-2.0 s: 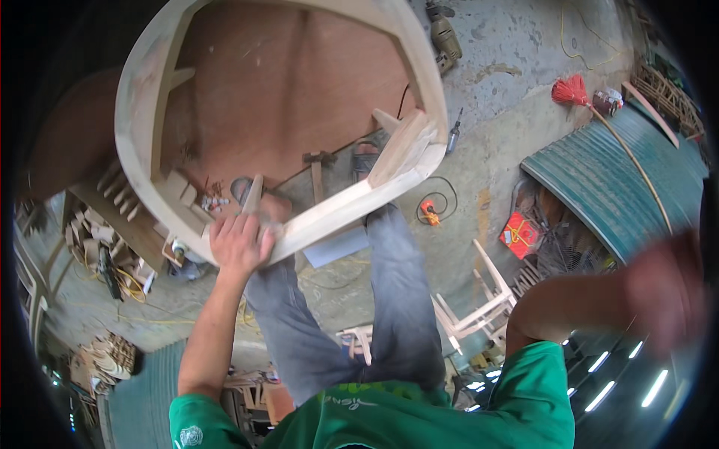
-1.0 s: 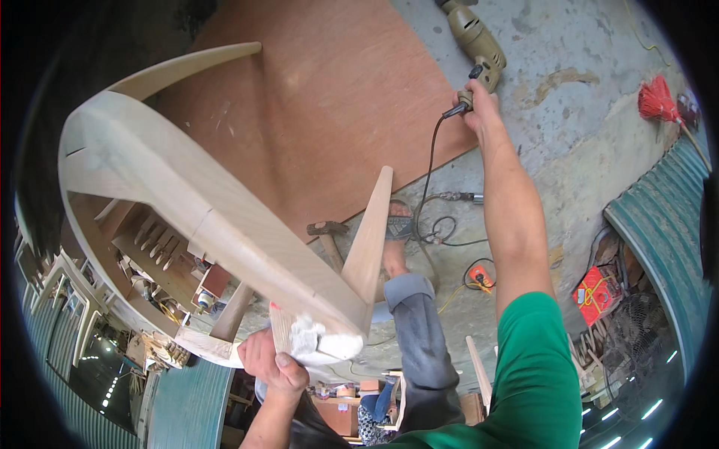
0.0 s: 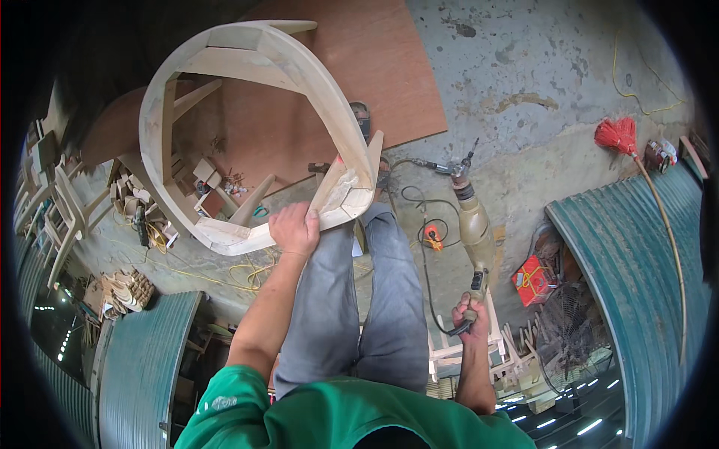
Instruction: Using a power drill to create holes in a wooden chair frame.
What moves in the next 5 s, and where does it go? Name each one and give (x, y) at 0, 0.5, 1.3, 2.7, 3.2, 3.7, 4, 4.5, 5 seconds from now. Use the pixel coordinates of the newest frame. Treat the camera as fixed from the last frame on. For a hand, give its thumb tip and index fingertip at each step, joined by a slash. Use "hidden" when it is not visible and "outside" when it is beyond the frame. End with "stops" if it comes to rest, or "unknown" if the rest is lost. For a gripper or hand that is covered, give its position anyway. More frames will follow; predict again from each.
wooden chair frame: (258, 140) (242, 129) (228, 148) stops
olive-green corded power drill: (474, 230) (475, 206) (384, 257) (245, 251) (251, 248) (262, 242) (268, 232) (267, 229) (254, 235)
left hand: (314, 212)/(309, 208) (317, 215)/(308, 203) (348, 176)/(401, 172) (324, 174)/(386, 168) (335, 181)/(389, 177) (329, 178)/(383, 174) (329, 175)/(383, 171) (325, 173)/(376, 171) (323, 184)/(379, 178)
right hand: (473, 302)/(472, 294) (486, 324)/(497, 292) (469, 351)/(487, 298) (406, 339)/(434, 305) (408, 339)/(427, 317) (403, 334)/(423, 314) (400, 326)/(421, 306) (395, 327)/(418, 305) (396, 344)/(414, 320)

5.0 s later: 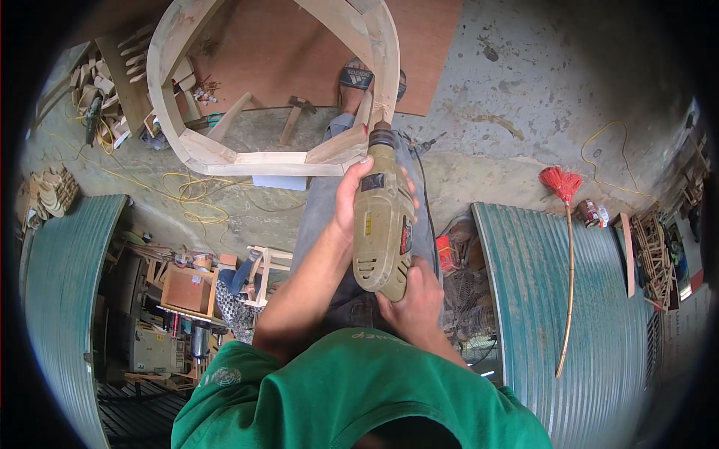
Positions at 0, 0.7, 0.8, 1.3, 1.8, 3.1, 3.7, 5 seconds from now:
olive-green corded power drill: (383, 221) (388, 200) (388, 201) (385, 210) (385, 199) (394, 236) (384, 232) (387, 223)
left hand: (364, 158)/(406, 171) (367, 136)/(407, 152) (368, 135)/(408, 151) (364, 143)/(406, 159) (365, 134)/(405, 151) (371, 174)/(408, 190) (361, 170)/(403, 185) (364, 162)/(403, 179)
right hand: (378, 288)/(403, 274) (388, 261)/(409, 250) (387, 260)/(409, 249) (383, 271)/(406, 260) (382, 262)/(405, 247) (395, 297)/(417, 263) (384, 297)/(407, 284) (386, 293)/(411, 276)

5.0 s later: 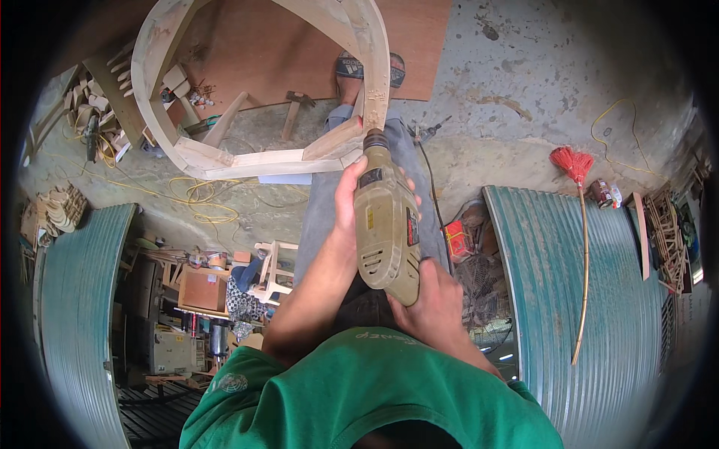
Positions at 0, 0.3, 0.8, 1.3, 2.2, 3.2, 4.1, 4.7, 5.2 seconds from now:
olive-green corded power drill: (386, 220) (384, 205) (385, 211) (386, 217) (370, 274) (230, 246) (184, 222) (167, 223) (158, 222)
left hand: (359, 157)/(401, 172) (360, 145)/(399, 161) (359, 151)/(398, 168) (360, 155)/(402, 174) (342, 214)/(354, 228) (202, 184)/(209, 196) (167, 155)/(174, 167) (146, 180)/(168, 180) (140, 182)/(158, 185)
right hand: (390, 291)/(415, 274) (389, 271)/(412, 253) (386, 281)/(410, 262) (389, 289)/(412, 271) (395, 316)/(410, 306) (260, 286)/(248, 264) (207, 266)/(194, 233) (185, 275)/(187, 257) (176, 276)/(177, 262)

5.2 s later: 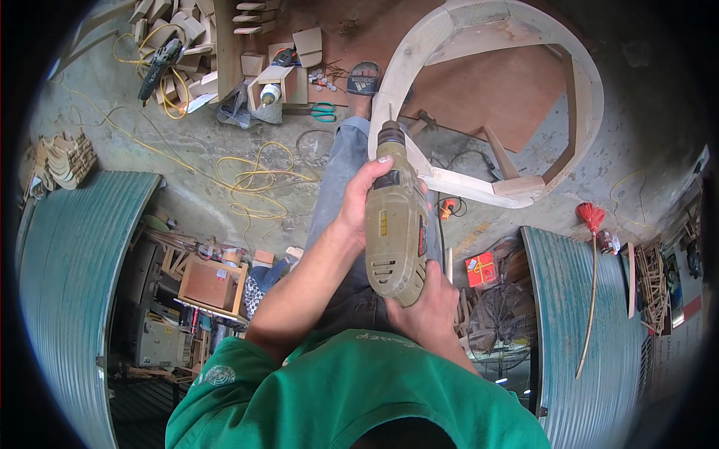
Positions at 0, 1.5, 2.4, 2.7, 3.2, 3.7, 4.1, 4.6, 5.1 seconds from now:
olive-green corded power drill: (395, 219) (386, 210) (387, 198) (392, 190) (388, 262) (391, 248) (390, 242) (392, 233) (387, 228)
left hand: (384, 158)/(416, 174) (370, 146)/(409, 161) (369, 137)/(408, 152) (373, 132)/(414, 147) (365, 168)/(409, 190) (394, 150)/(399, 173) (392, 148)/(394, 167) (375, 163)/(410, 183) (372, 157)/(405, 177)
right hand: (385, 289)/(416, 273) (376, 279)/(409, 261) (383, 270)/(410, 252) (389, 258)/(416, 241) (401, 325)/(420, 323) (399, 312)/(416, 297) (398, 306)/(416, 291) (388, 304)/(418, 282) (382, 297)/(411, 276)

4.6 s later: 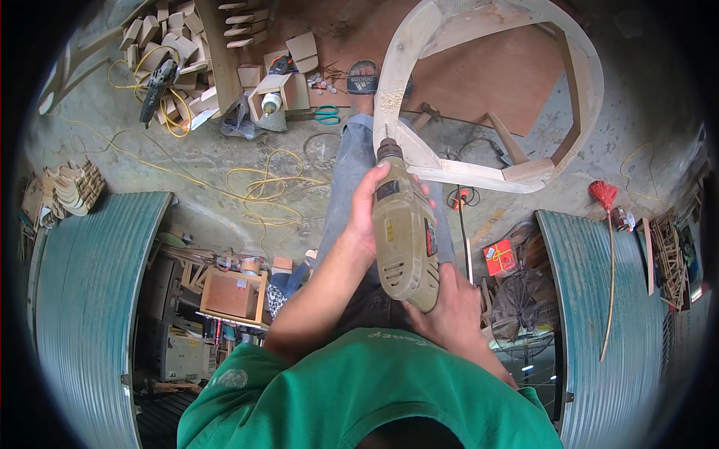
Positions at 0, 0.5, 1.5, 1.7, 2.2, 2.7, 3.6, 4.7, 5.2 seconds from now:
olive-green corded power drill: (404, 230) (397, 216) (397, 198) (401, 196) (409, 188) (411, 169) (414, 176) (507, 329) (535, 309)
left hand: (381, 162)/(418, 178) (378, 155)/(412, 173) (377, 151)/(410, 167) (376, 147)/(410, 162) (375, 153)/(411, 169) (375, 148)/(410, 163) (376, 140)/(409, 156) (412, 207)/(420, 226) (467, 226)/(468, 232)
right hand: (407, 301)/(434, 277) (400, 294)/(428, 271) (398, 284)/(424, 263) (394, 276)/(422, 256) (395, 286)/(425, 266) (395, 275)/(424, 256) (398, 265)/(422, 245) (410, 324)/(429, 317) (444, 301)/(456, 280)

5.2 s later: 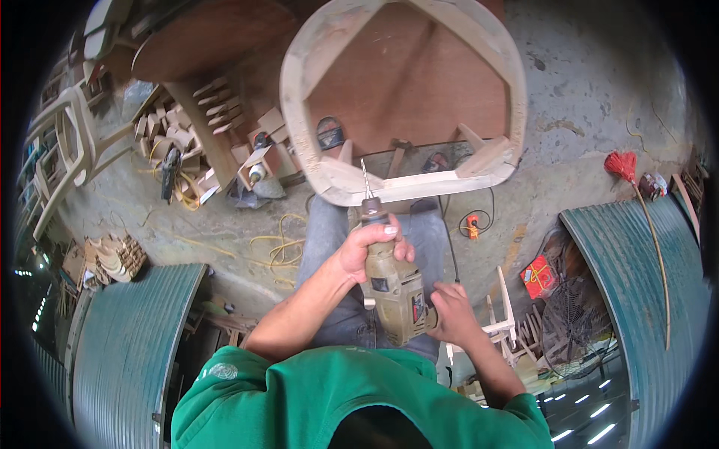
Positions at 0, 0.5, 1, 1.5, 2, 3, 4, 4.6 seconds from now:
wooden chair frame: (403, 99) (403, 99) (403, 99) (403, 99) (403, 99) (387, 104) (395, 65) (408, 80)
olive-green corded power drill: (395, 283) (574, 243) (521, 137) (496, 113) (479, 121) stops
left hand: (386, 229)/(395, 236) (536, 209)/(529, 202) (410, 307)/(407, 308) (417, 334)/(414, 327) (417, 333)/(418, 334) (283, 139)/(269, 122) (304, 147)/(291, 125) (324, 128)/(321, 121)
right hand: (427, 326)/(431, 299) (505, 295)/(516, 289) (511, 174)/(515, 161) (494, 154)/(494, 150) (451, 307)/(456, 307) (546, 103)/(549, 89) (558, 139)/(555, 116) (521, 133)/(519, 115)

